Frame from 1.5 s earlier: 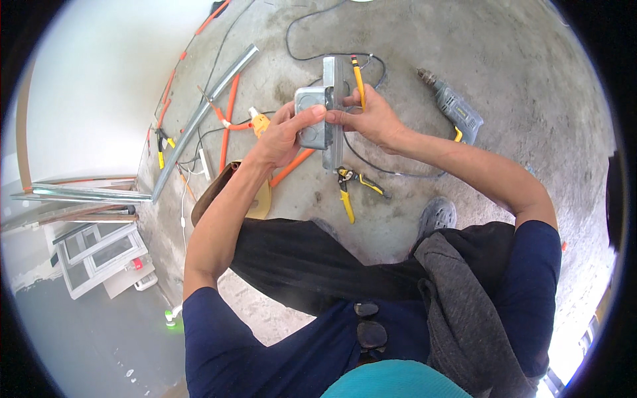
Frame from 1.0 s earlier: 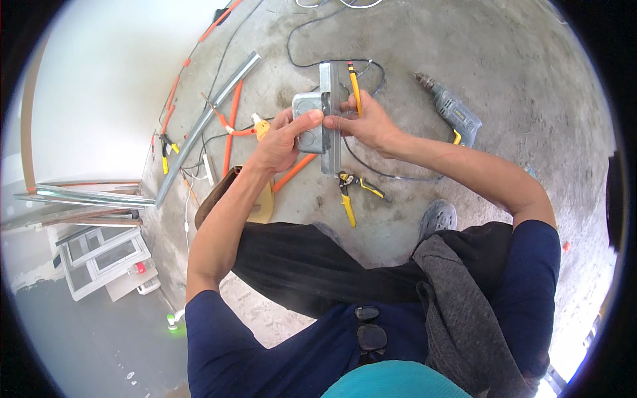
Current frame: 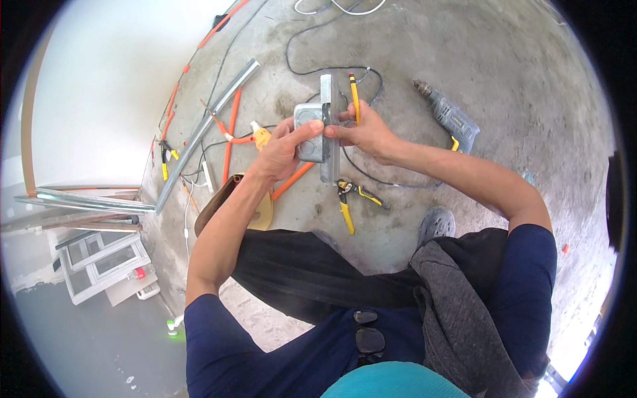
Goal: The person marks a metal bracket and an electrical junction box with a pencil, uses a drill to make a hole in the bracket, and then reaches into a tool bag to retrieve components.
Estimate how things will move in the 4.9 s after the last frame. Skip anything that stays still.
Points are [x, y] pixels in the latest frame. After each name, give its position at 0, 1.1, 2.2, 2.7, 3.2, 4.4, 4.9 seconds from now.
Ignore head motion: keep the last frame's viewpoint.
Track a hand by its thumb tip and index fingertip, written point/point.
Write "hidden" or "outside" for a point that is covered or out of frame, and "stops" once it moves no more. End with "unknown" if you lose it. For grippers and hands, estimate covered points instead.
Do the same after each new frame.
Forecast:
yellow pencil: [355, 99] [353, 97] [336, 86] [328, 99] [327, 96] stops
right hand: [325, 126]/[347, 112] [323, 123]/[342, 111] [334, 94]/[333, 80] [330, 104]/[326, 95] stops

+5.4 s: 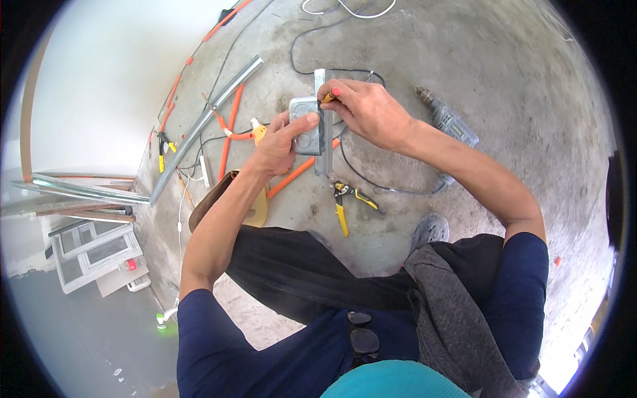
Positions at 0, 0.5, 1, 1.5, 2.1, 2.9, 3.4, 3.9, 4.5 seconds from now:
short metal channel bracket: [325, 123] [326, 122] [327, 124] [326, 123] [325, 123] [328, 125] [332, 130] [334, 128] [337, 133]
yellow pencil: [329, 97] [332, 94] [327, 101] [326, 101] [329, 98] [369, 89] [356, 86] [362, 89] [365, 95]
left hand: [315, 114]/[322, 111] [316, 112]/[322, 109] [316, 113]/[322, 110] [315, 115]/[322, 112] [314, 113]/[321, 110] [316, 117]/[326, 114] [319, 124]/[330, 120] [302, 118]/[318, 111] [293, 116]/[314, 112]
right hand: [332, 104]/[329, 93] [332, 101]/[331, 91] [332, 107]/[326, 95] [332, 106]/[325, 95] [330, 104]/[327, 94] [350, 79]/[352, 89] [332, 82]/[340, 98] [343, 81]/[345, 99] [346, 86]/[349, 104]

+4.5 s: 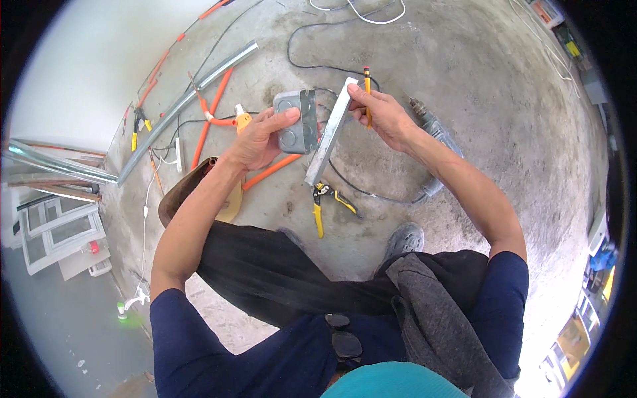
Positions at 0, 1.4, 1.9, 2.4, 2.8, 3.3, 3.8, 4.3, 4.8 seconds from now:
metal electrical junction box: [296, 121] [313, 136] [316, 137] [318, 133] [315, 133] [296, 120] [280, 131] [341, 146] [333, 148]
short metal channel bracket: [332, 130] [331, 139] [331, 139] [333, 136] [329, 138] [315, 123] [293, 137] [357, 153] [347, 160]
yellow pencil: [368, 98] [363, 97] [361, 98] [362, 98] [360, 98] [359, 75] [375, 367] [378, 373] [423, 358]
black-framed eyeglasses: [342, 336] [342, 336] [342, 336] [342, 336] [342, 336] [342, 336] [348, 324] [345, 328] [370, 307]
left hand: [295, 106]/[314, 105] [318, 122]/[327, 116] [324, 123]/[329, 115] [327, 121]/[332, 114] [322, 120]/[328, 119] [304, 104]/[312, 105] [295, 116]/[298, 118] [344, 132]/[352, 130] [338, 146]/[334, 135]
right hand: [351, 84]/[349, 103] [340, 93]/[341, 103] [340, 92]/[342, 101] [340, 92]/[341, 101] [339, 93]/[341, 106] [338, 70]/[340, 83] [400, 383]/[349, 389] [391, 366]/[370, 374] [427, 336]/[394, 349]

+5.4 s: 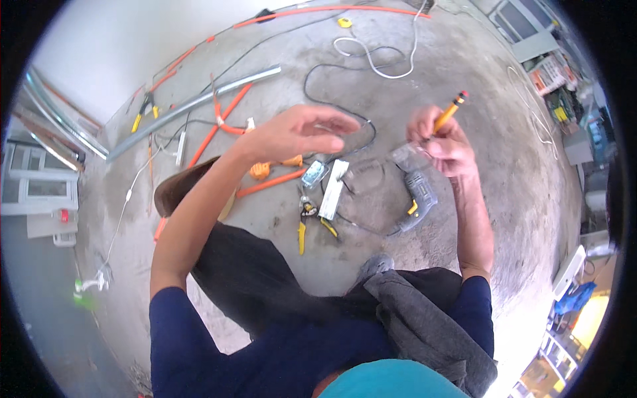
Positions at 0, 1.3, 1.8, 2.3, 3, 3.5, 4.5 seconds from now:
yellow pencil: [446, 115] [418, 124] [502, 167] [520, 220] [515, 258] [514, 248] [424, 264]
black-framed eyeglasses: [383, 169] [340, 133] [358, 144] [368, 199] hidden hidden hidden
left hand: [344, 149]/[356, 130] [304, 130]/[307, 118] [248, 135]/[242, 112] [227, 254]/[221, 231] [252, 375]/[253, 362] [260, 377]/[267, 361] [299, 343]/[311, 328]
right hand: [436, 147]/[426, 133] [390, 127]/[382, 113] [451, 167]/[459, 141] [468, 233]/[495, 222] [517, 324]/[519, 321] [521, 289]/[535, 258] [398, 332]/[364, 311]

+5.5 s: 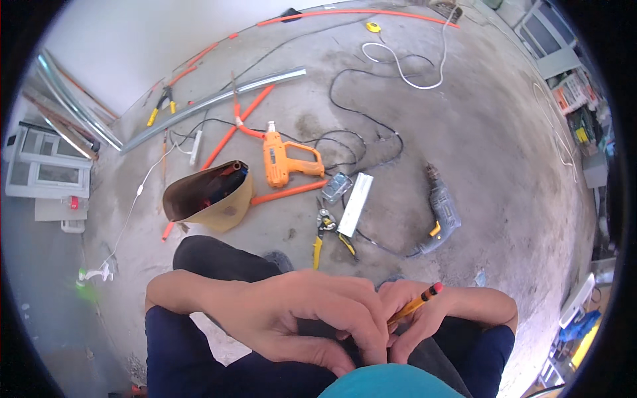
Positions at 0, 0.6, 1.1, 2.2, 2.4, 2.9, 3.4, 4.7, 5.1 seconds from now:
metal electrical junction box: [336, 187] [336, 187] [336, 187] [336, 187] [336, 187] [346, 186] [388, 186] [391, 192] [393, 191]
short metal channel bracket: [355, 204] [355, 204] [355, 204] [355, 204] [355, 204] [354, 205] [383, 226] [388, 223] [390, 222]
yellow pencil: [413, 305] [392, 290] [377, 288] [389, 199] [381, 208] [368, 209] [398, 234] stops
left hand: [345, 376]/[373, 363] [331, 377]/[352, 350] [323, 370]/[340, 354] [324, 196]/[313, 181] [329, 194]/[320, 182] [338, 202]/[329, 189] [367, 206]/[367, 180] [367, 210]/[367, 187] [368, 208]/[369, 187]
right hand: [393, 368]/[367, 356] [377, 339]/[352, 331] [359, 332]/[337, 325] [379, 205]/[386, 213] [370, 208]/[381, 211] [355, 211]/[368, 210] [383, 236]/[386, 236] [385, 234]/[382, 232] [386, 233]/[384, 230]

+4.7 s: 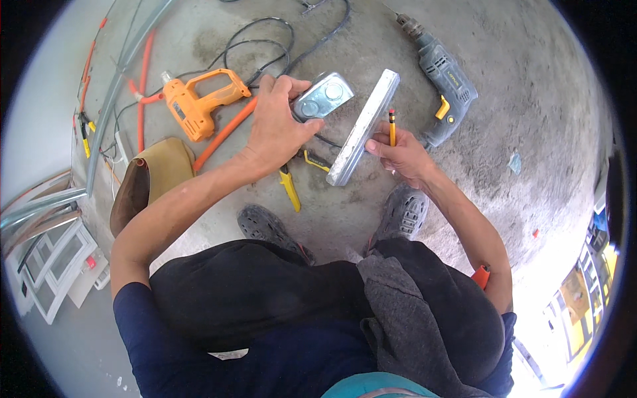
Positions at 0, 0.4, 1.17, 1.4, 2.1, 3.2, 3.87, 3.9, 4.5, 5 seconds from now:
metal electrical junction box: [322, 98] [328, 93] [324, 87] [320, 83] [310, 82] [329, 87] [325, 93] [325, 93] [347, 82] [337, 83]
short metal channel bracket: [363, 126] [366, 125] [377, 106] [364, 111] [358, 129] [354, 145] [352, 105] [352, 104] [364, 93] [355, 98]
yellow pencil: [392, 134] [395, 133] [401, 118] [392, 120] [383, 117] [374, 121] [370, 122] [369, 123] [414, 96] [401, 69]
left hand: [321, 120]/[306, 86] [323, 115]/[311, 83] [322, 107]/[311, 78] [319, 105]/[307, 71] [297, 94]/[299, 63] [322, 98]/[321, 70] [333, 105]/[310, 84] [334, 106]/[309, 84] [346, 105]/[326, 68] [347, 104]/[326, 72]
right hand: [366, 142]/[364, 135] [367, 139]/[365, 132] [377, 121]/[378, 115] [375, 120]/[366, 117] [373, 127]/[355, 131] [363, 132]/[349, 133] [350, 117]/[343, 112] [350, 116]/[344, 112] [392, 95]/[396, 86] [386, 76]/[391, 59]

